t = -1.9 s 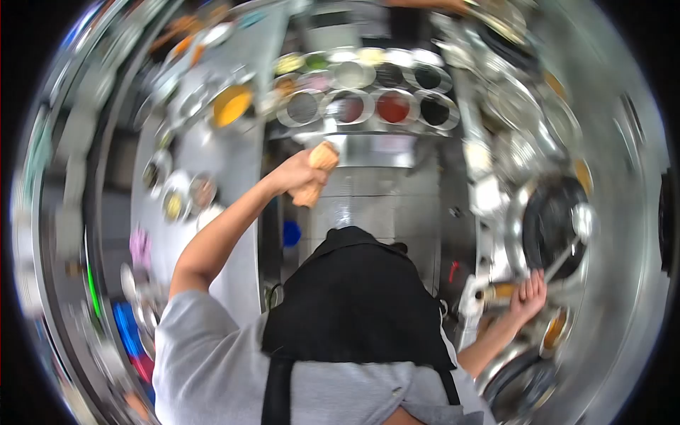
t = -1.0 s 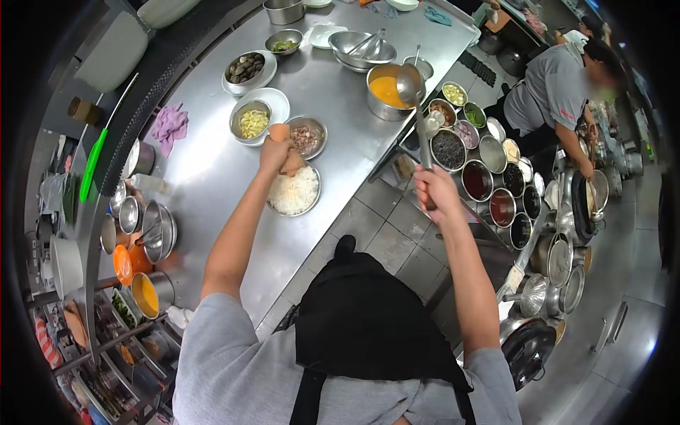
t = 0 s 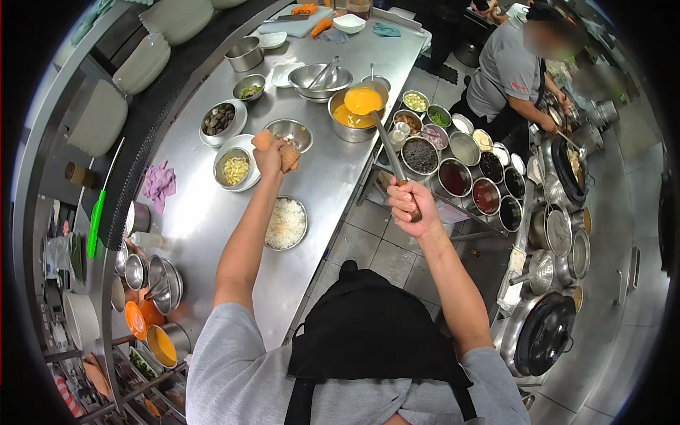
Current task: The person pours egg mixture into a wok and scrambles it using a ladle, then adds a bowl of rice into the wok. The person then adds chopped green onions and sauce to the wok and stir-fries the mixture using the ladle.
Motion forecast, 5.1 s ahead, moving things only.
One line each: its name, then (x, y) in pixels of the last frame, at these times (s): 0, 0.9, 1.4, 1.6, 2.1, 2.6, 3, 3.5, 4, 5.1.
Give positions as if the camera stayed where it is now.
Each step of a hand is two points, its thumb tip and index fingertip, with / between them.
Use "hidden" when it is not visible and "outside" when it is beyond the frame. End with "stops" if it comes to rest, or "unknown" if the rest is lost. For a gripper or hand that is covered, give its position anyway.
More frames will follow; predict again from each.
orange cloth: (277, 150) (325, 122) (513, 221) (549, 273) (576, 321) (562, 321) (574, 282) (387, 222) (337, 184) (535, 318)
long steel ladle with wooden handle: (385, 140) (412, 138) (547, 289) (557, 341) (540, 366) (538, 353) (530, 348) stops
small steel bowl for diced meat: (289, 136) (329, 105) (519, 210) (555, 268) (573, 322) (560, 322) (575, 279) (389, 205) (311, 163) hidden
left hand: (280, 142)/(272, 142) (328, 116)/(315, 111) (522, 222)/(521, 210) (557, 276)/(557, 266) (573, 326)/(578, 319) (563, 317)/(566, 323) (572, 290)/(577, 279) (401, 215)/(389, 208) (339, 172)/(345, 175) (548, 301)/(540, 312)
right hand: (403, 186)/(399, 181) (457, 205)/(446, 196) (531, 366)/(535, 354) (534, 386)/(540, 378) (531, 375)/(532, 373) (524, 361)/(524, 364) (475, 347)/(472, 344) (442, 343)/(440, 341) (476, 296)/(470, 294) (532, 329)/(535, 331)

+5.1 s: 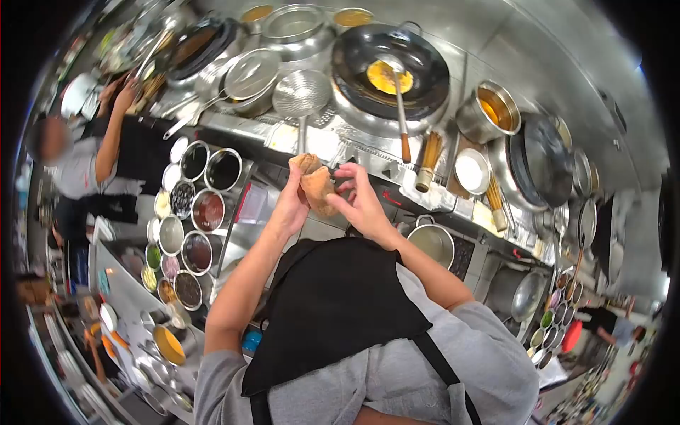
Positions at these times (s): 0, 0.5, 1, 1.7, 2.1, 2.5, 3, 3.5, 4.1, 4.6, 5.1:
orange cloth: (317, 185) (358, 135) (378, 101) (376, 100) (374, 98) (376, 99) (375, 99) (350, 128) (376, 97) (353, 124) (343, 124)
long steel ladle with wooden handle: (401, 109) (401, 109) (401, 109) (397, 102) (399, 80) (399, 109) (408, 114) (416, 102) (404, 90) (392, 85) (391, 108)
left hand: (290, 165)/(315, 162) (365, 126)/(372, 128) (374, 109)/(375, 96) (377, 106)/(374, 95) (368, 104)/(372, 94) (369, 104)/(373, 94) (373, 105)/(374, 94) (360, 115)/(369, 119) (370, 92)/(383, 97) (362, 108)/(368, 117) (344, 102)/(355, 115)
right hand: (332, 195)/(339, 182) (368, 136)/(372, 123) (419, 179)/(434, 181) (405, 132)/(407, 137) (398, 107)/(400, 113) (417, 150)/(422, 153) (422, 150)/(423, 154) (413, 126)/(411, 129) (380, 114)/(393, 106) (384, 115)/(389, 109) (411, 151)/(410, 153)

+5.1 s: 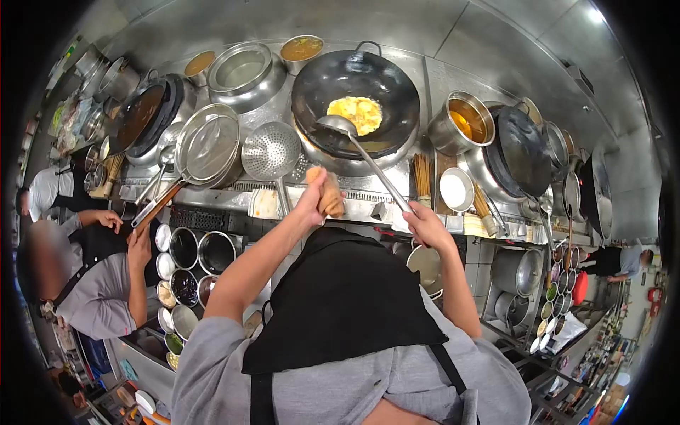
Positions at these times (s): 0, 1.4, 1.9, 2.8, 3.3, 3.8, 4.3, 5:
orange cloth: (327, 191) (341, 156) (337, 161) (358, 189) (344, 156) (351, 157) (349, 157) (343, 158)
long steel ladle with wooden handle: (372, 165) (367, 153) (389, 161) (382, 151) (401, 130) (400, 129) (380, 167) (411, 141)
left hand: (323, 168)/(336, 178) (347, 145)/(355, 148) (339, 148)/(346, 153) (364, 171)/(368, 170) (337, 136)/(349, 144) (350, 146)/(350, 148) (353, 146)/(353, 147) (344, 144)/(350, 144)
right hand: (403, 212)/(402, 211) (386, 200)/(387, 187) (402, 210)/(405, 202) (371, 188)/(372, 174) (404, 173)/(403, 165) (399, 167)/(404, 163) (404, 207)/(407, 206) (401, 179)/(402, 179)

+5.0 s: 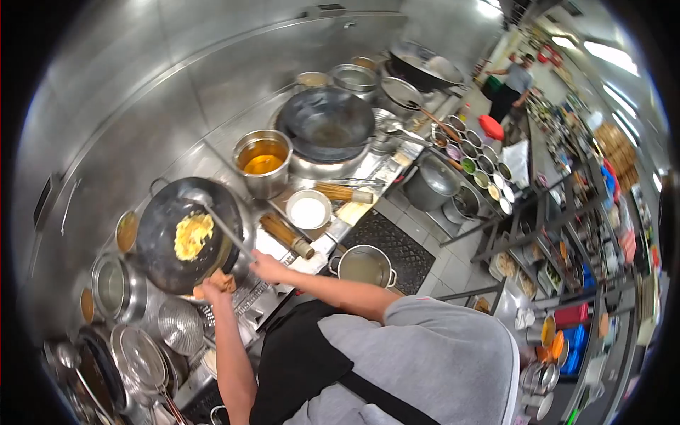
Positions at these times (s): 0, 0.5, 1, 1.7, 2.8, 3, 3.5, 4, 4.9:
orange cloth: (218, 284) (217, 283) (219, 281) (216, 283) (220, 295) (225, 305) (221, 301) (216, 286) (215, 284)
long steel ladle with wooden handle: (228, 234) (222, 242) (221, 250) (217, 261) (229, 266) (239, 274) (243, 254) (230, 233) (228, 262)
black wok with loop handles: (188, 235) (189, 235) (184, 239) (184, 240) (192, 241) (193, 250) (192, 245) (186, 241) (183, 238)
left hand: (207, 275)/(212, 269) (207, 276)/(211, 270) (209, 275)/(211, 274) (207, 275)/(211, 272) (212, 289)/(219, 284) (215, 294)/(222, 287) (212, 294)/(217, 290) (208, 277)/(213, 271) (207, 274)/(212, 268)
right hand: (251, 266)/(254, 262) (246, 266)/(246, 255) (251, 269)/(253, 263) (253, 271)/(257, 272) (260, 281)/(259, 273) (279, 287)/(283, 280) (284, 263)/(286, 258) (256, 261)/(257, 259) (276, 270)/(277, 263)

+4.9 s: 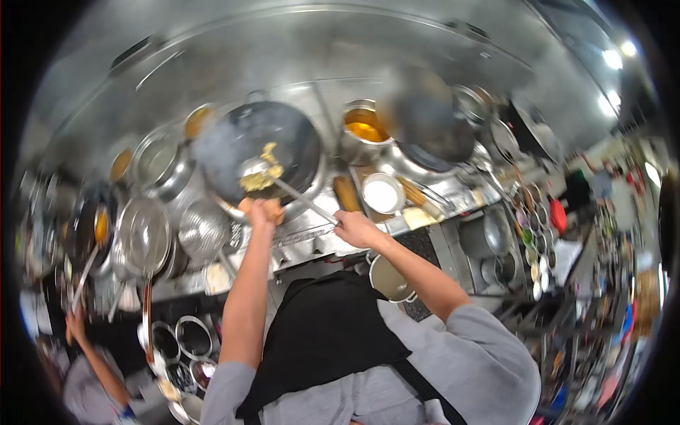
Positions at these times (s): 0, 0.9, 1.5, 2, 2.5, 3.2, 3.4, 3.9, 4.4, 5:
orange cloth: (263, 209) (271, 230) (260, 211) (273, 217) (276, 226) (267, 211) (267, 210) (265, 210) (267, 219) (276, 245)
long steel ladle with wooden handle: (297, 195) (325, 162) (296, 172) (324, 204) (326, 185) (311, 164) (296, 190) (294, 191) (319, 193) (334, 180)
black wok with loop handles: (258, 153) (270, 164) (264, 155) (261, 162) (260, 168) (258, 156) (257, 156) (261, 156) (269, 163) (271, 174)
left hand: (262, 197)/(269, 195) (265, 216)/(267, 228) (259, 199)/(267, 197) (269, 207)/(276, 205) (273, 218)/(280, 217) (264, 201)/(268, 201) (263, 200)/(267, 200) (262, 198)/(268, 198) (261, 204)/(270, 203) (277, 230)/(277, 233)
right hand: (339, 227)/(341, 222) (348, 205)/(349, 198) (314, 206)/(313, 197) (379, 219)/(380, 217) (387, 206)/(383, 199) (319, 203)/(322, 198) (317, 224)/(317, 222) (322, 210)/(319, 202) (359, 224)/(355, 218) (385, 207)/(380, 195)

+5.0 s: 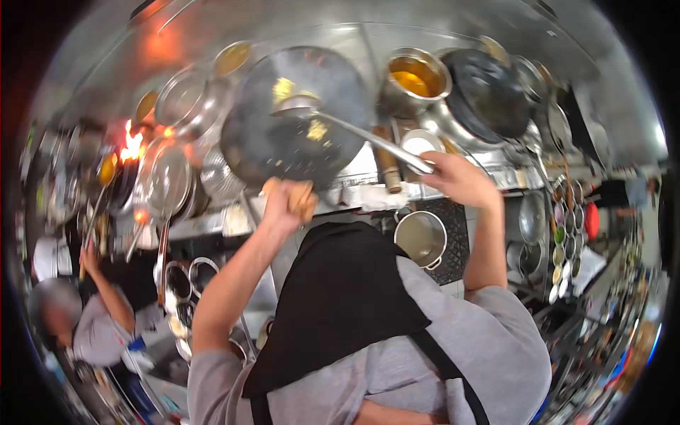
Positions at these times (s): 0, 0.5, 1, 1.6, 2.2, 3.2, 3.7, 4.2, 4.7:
orange cloth: (294, 198) (296, 195) (296, 189) (290, 155) (295, 285) (293, 296) (292, 289) (308, 286) (324, 273)
long steel ladle with wooden handle: (367, 136) (354, 119) (339, 103) (313, 128) (323, 153) (323, 153) (323, 153) (323, 153) (382, 135)
black wok with loop handles: (297, 119) (291, 115) (291, 112) (291, 97) stops
left hand: (298, 182)/(297, 186) (296, 177)/(303, 179) (296, 176)/(302, 176) (286, 142)/(294, 145) (303, 276)/(296, 272) (299, 293)/(285, 292) (298, 286)/(284, 283) (317, 291)/(302, 281) (335, 278)/(329, 267)
right hand: (421, 178)/(418, 162) (411, 170)/(407, 148) (382, 155)/(383, 136) (336, 164)/(338, 150) (381, 232)/(379, 216) (341, 316)/(341, 311) (331, 317)/(335, 313) (357, 205)/(342, 218) (404, 213)/(399, 205)

